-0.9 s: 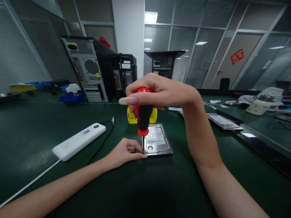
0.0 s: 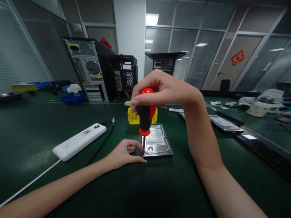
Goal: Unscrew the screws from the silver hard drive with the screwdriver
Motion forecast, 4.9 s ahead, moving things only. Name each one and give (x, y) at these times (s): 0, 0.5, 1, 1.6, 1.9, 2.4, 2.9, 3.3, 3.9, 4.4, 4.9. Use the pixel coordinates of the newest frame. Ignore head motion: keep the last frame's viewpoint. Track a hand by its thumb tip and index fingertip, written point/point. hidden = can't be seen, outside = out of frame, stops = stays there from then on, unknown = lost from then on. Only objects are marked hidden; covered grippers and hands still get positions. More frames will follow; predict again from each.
red and black screwdriver: (145, 119) (146, 119) (143, 118) (139, 118) (139, 118) (141, 117) (141, 117) (141, 118) (140, 119) (140, 118) (141, 120)
right hand: (131, 104)/(130, 112) (139, 98)/(126, 104) (137, 103)/(122, 101) (130, 97)/(125, 105) (131, 105)/(131, 107) (136, 106)/(131, 107) (135, 104)/(130, 107) (137, 103)/(125, 103) (131, 107)/(129, 108) (131, 108)/(131, 102) (127, 113)/(135, 114)

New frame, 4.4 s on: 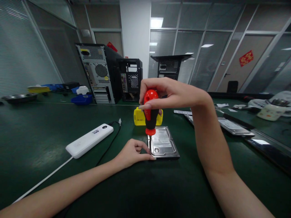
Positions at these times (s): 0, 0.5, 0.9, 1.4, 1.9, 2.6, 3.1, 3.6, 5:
left hand: (155, 159)/(149, 156) (155, 158)/(149, 157) (154, 158)/(150, 157) (152, 156)/(149, 156) (152, 157)/(150, 154) (152, 153)/(153, 155) stops
right hand: (143, 110)/(142, 104) (141, 114)/(146, 116) (148, 112)/(137, 111) (151, 108)/(130, 109) (144, 108)/(144, 115) (135, 109)/(135, 109) (138, 110)/(138, 111) (147, 112)/(133, 109) (142, 103)/(144, 114)

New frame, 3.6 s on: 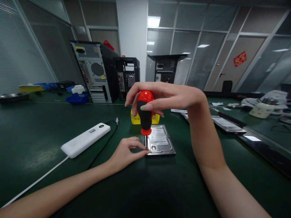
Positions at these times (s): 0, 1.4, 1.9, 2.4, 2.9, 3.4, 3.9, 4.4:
red and black screwdriver: (146, 119) (149, 118) (152, 122) (149, 121) (152, 122) (148, 111) (167, 92) (168, 113)
left hand: (148, 151)/(148, 152) (147, 151)/(149, 152) (143, 140)/(147, 146) (140, 134)/(143, 145) (140, 132)/(141, 145) (141, 134)/(144, 145) (142, 138)/(145, 145) (142, 140)/(145, 146)
right hand: (143, 109)/(130, 107) (138, 101)/(140, 111) (144, 119)/(141, 118) (141, 104)/(135, 110) (144, 114)/(140, 114) (140, 96)/(137, 97) (177, 90)/(174, 89) (166, 111)/(166, 109)

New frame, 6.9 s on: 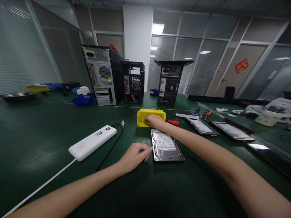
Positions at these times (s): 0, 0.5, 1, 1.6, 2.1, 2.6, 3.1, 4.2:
silver hard drive: (166, 145) (166, 145) (166, 145) (166, 145) (166, 146) (156, 146) (152, 146) (152, 145)
left hand: (153, 147)/(144, 161) (150, 141)/(148, 154) (150, 141)/(148, 146) (148, 141)/(149, 142) (149, 140)/(144, 129) (138, 127)/(138, 123) (130, 125)/(134, 125) (134, 125)/(137, 124)
right hand: (145, 124)/(145, 120) (160, 124)/(160, 121) (184, 142)/(182, 142) (183, 150)/(180, 147) (182, 139)/(180, 142) (173, 141)/(174, 147) (163, 149)/(166, 151) (164, 159)/(163, 158)

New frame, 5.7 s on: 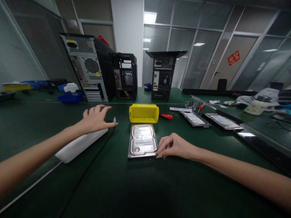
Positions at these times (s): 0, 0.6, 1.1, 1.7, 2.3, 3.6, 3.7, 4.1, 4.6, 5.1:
white power bank: (82, 143) (64, 148) (49, 155) (50, 154) (55, 153) stops
left hand: (116, 119)/(113, 109) (93, 129)/(88, 119) (86, 125)/(81, 119) (81, 123)/(79, 116) (159, 163)/(160, 145) (160, 157)/(160, 150) stops
right hand: (158, 159)/(155, 156) (158, 158)/(154, 155) (159, 158)/(154, 154) (160, 158)/(154, 154) (161, 159)/(154, 154) (164, 150)/(160, 155) (163, 151)/(160, 156) (163, 153)/(158, 155) (163, 158)/(154, 153) (163, 158)/(155, 153)

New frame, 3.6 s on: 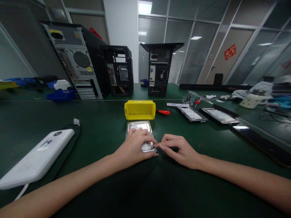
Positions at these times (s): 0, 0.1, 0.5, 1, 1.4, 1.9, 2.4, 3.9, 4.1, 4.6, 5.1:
red and black screwdriver: (163, 112) (163, 112) (163, 112) (163, 112) (163, 112) (163, 112) (163, 112) (166, 107) (169, 103) (194, 79) (169, 108)
right hand: (161, 148)/(157, 153) (160, 148)/(158, 154) (160, 151)/(155, 153) (161, 156)/(151, 151) (161, 155)/(152, 151) (161, 156)/(152, 152) (161, 155)/(152, 152) (165, 105)/(165, 104) (172, 100)/(171, 100) (209, 53)/(197, 58) (173, 92)/(162, 88)

